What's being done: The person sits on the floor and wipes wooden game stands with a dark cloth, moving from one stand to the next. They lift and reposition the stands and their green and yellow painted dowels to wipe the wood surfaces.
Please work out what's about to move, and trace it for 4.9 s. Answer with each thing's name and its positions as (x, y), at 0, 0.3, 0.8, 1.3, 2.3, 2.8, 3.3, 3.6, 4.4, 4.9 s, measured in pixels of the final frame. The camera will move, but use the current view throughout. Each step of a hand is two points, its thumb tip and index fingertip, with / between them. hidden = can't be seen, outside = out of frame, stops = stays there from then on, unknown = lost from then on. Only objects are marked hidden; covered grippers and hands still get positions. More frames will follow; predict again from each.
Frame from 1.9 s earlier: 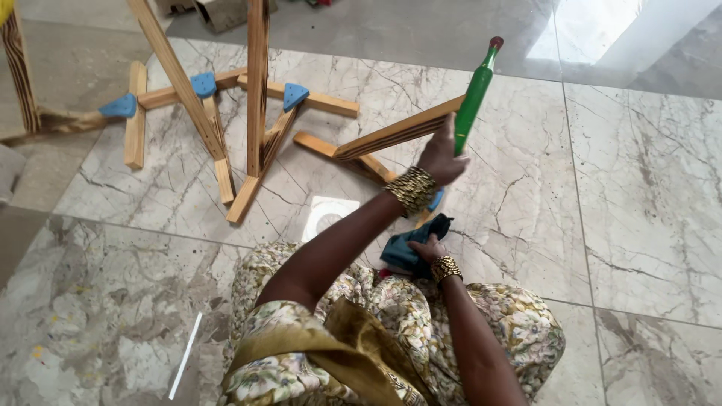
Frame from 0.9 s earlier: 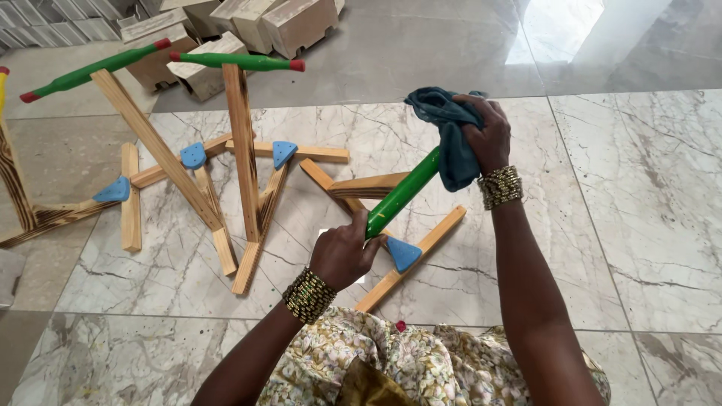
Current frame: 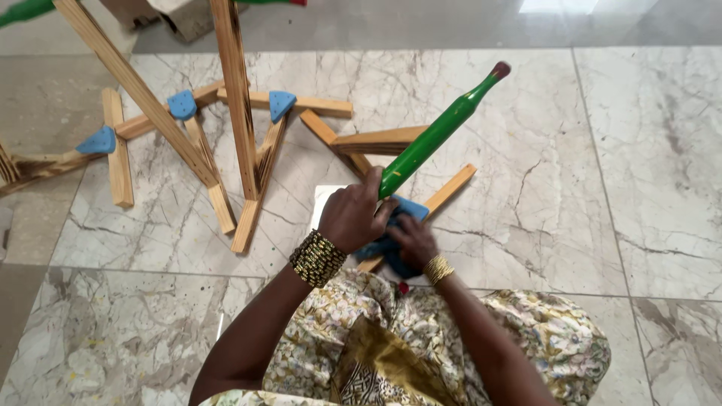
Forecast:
dark teal cloth: (393, 242) (465, 178) (433, 210) (404, 255) (419, 223) (353, 269) (327, 229) (319, 229) (307, 254) (347, 219)
wooden stand with glossy dark green handle: (387, 144) (386, 140) (380, 143) (366, 164) (365, 154) (370, 150) (368, 155) (373, 153) (450, 141) (442, 176)
left hand: (393, 201)/(380, 172) (397, 208)/(382, 173) (399, 202)/(386, 172) (411, 180)/(392, 151) (419, 179)/(397, 164) (410, 185)/(396, 156) (335, 235)/(338, 219) (330, 233)/(320, 208) (315, 253)/(315, 242) (359, 229)/(343, 199)
right hand: (398, 244)/(386, 229) (464, 183)/(463, 160) (430, 213)/(430, 185) (417, 258)/(398, 241) (432, 212)/(431, 173) (364, 281)/(347, 267) (373, 224)/(402, 179) (379, 166)/(428, 115) (507, 146)/(523, 130) (520, 131)/(490, 121)

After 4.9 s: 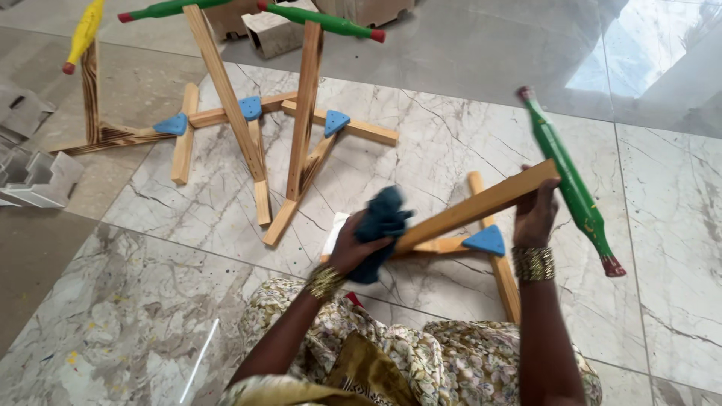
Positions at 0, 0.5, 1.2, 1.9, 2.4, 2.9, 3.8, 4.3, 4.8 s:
dark teal cloth: (379, 230) (420, 239) (319, 246) (501, 169) (350, 238) (357, 267) (375, 293) (444, 237) (491, 247)
wooden stand with glossy dark green handle: (474, 210) (477, 215) (459, 213) (466, 222) (491, 213) (496, 217) (496, 212) (490, 215) (490, 216)
left hand: (388, 241)/(378, 211) (457, 244)/(439, 213) (335, 226)/(316, 219) (338, 249)/(318, 241) (332, 246)/(325, 231) (343, 242)/(351, 232) (363, 269)/(379, 247) (382, 274)/(375, 251) (379, 273)/(373, 251)
right hand: (557, 179)/(528, 167) (541, 196)/(509, 184) (547, 196)/(531, 193) (497, 193)/(499, 160) (339, 253)/(346, 228) (358, 281)/(356, 265) (378, 286)/(390, 259) (434, 224)/(439, 217) (494, 239)/(486, 218)

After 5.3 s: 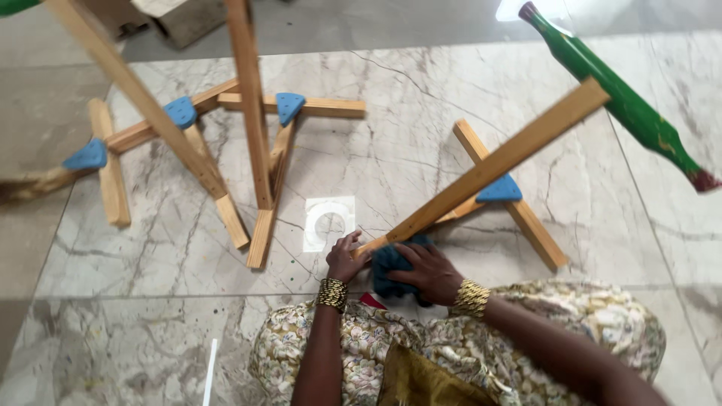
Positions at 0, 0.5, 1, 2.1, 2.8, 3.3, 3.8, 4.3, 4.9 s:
dark teal cloth: (397, 267) (408, 230) (502, 218) (407, 199) (370, 262) (427, 229) (388, 288) (425, 231) (372, 154)
wooden stand with glossy dark green handle: (496, 166) (514, 155) (608, 148) (612, 156) stops
dark wooden stand with green handle: (252, 101) (252, 101) (262, 109) (393, 158) (402, 181) (405, 176) (402, 176) (406, 176) (410, 175)
left hand: (374, 248)/(364, 226) (325, 242)/(308, 232) (295, 245)/(257, 229) (305, 247)/(303, 240) (360, 239)/(335, 212) (349, 226)/(344, 232) (347, 224)/(345, 227) (345, 226)/(344, 235) (352, 231)/(347, 237)
right hand: (415, 281)/(391, 273) (407, 228)/(395, 215) (505, 220)/(500, 197) (414, 192)/(409, 156) (384, 269)/(368, 241) (389, 209)/(403, 183) (409, 288)/(390, 278) (403, 221)/(418, 183) (359, 143)/(354, 119)

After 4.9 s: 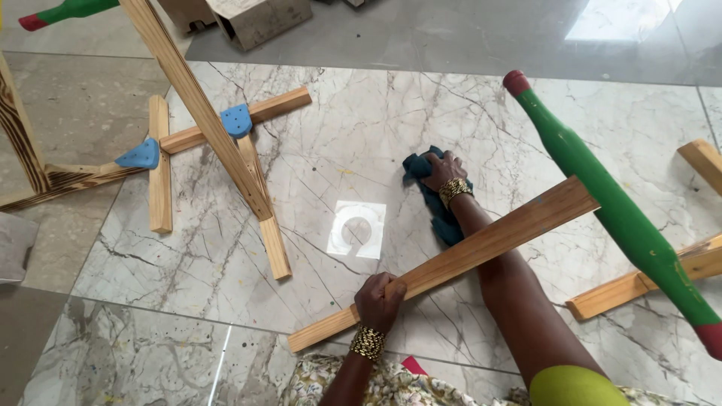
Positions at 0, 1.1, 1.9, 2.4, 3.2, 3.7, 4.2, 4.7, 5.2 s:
dark teal cloth: (433, 192) (488, 315) (565, 207) (497, 90) (490, 244) (393, 294) (287, 333) (395, 318) (438, 291)
dark wooden stand with green handle: (491, 241) (456, 251) (468, 262) (493, 256) (482, 268) (479, 261) (472, 261) (482, 259) (493, 262)
left hand: (404, 282)/(395, 285) (440, 326)/(421, 284) (561, 226)/(629, 197) (500, 130)/(508, 89) (482, 238)/(456, 201) (387, 284)/(385, 255) (283, 326)/(265, 298) (411, 333)/(394, 300) (437, 293)/(440, 267)
right hand: (421, 178)/(419, 150) (491, 350)/(504, 293) (624, 266)/(631, 248) (649, 281)/(637, 272) (677, 280)/(641, 277) (682, 275)/(649, 277) (686, 270)/(651, 272) (706, 267)/(672, 272) (701, 278)/(660, 274)

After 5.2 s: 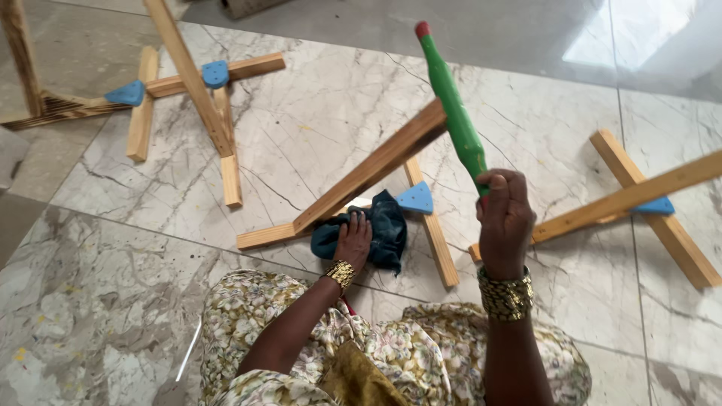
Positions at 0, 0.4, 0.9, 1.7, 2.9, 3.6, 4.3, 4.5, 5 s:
dark teal cloth: (367, 233) (305, 235) (261, 209) (365, 261) (345, 239) (366, 260) (372, 262) (381, 262) (417, 258)
dark wooden stand with green handle: (372, 169) (377, 161) (356, 140) (470, 110) (501, 92) (548, 76) stops
light wooden stand with green handle: (194, 79) (194, 79) (194, 79) (194, 79) (194, 79) (194, 79) (216, 64) (261, 87) (329, 172)
left hand: (366, 235)/(371, 213) (294, 232)/(281, 216) (272, 210)/(235, 212) (373, 267)/(377, 259) (351, 236)/(351, 229) (317, 203)/(297, 182) (279, 213)/(257, 197) (257, 233)/(244, 218) (340, 190)/(318, 143)
right hand: (501, 177)/(484, 180) (468, 186)/(460, 180) (422, 237)/(433, 211) (383, 223)/(414, 199) (422, 225)/(435, 217) (372, 276)/(370, 241) (381, 273)/(375, 239) (394, 269)/(384, 238) (426, 264)/(428, 225)

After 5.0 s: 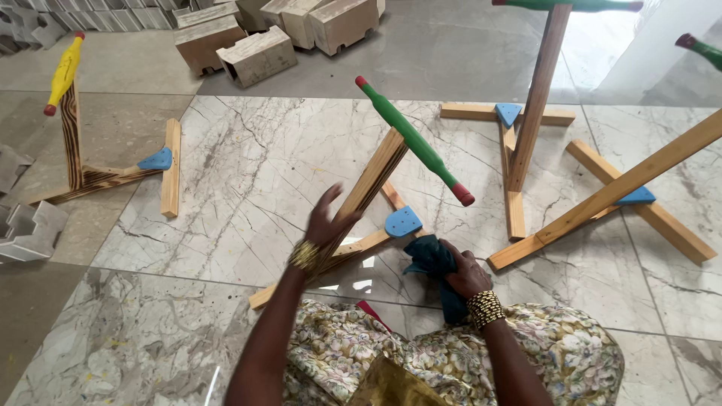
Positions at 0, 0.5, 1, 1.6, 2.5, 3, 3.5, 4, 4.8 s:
dark teal cloth: (438, 271) (513, 194) (401, 125) (438, 172) (494, 178) (443, 224) (376, 323) (549, 177) (442, 234)
light wooden stand with green handle: (361, 194) (385, 208) (382, 207) (379, 220) (385, 204) stops
left hand: (364, 215)/(339, 178) (424, 204)/(399, 183) (427, 207)/(400, 193) (425, 203)/(403, 187) (412, 195)/(392, 184) (413, 193)/(395, 185) (414, 192)/(399, 186) (414, 194)/(395, 183) (387, 243)/(368, 226)
right hand: (447, 275)/(442, 240) (512, 215)/(504, 179) (401, 142)/(392, 106) (454, 186)/(445, 167) (492, 205)/(513, 188) (444, 231)/(457, 205) (383, 327)/(366, 309) (484, 190)/(495, 169) (458, 246)/(460, 217)

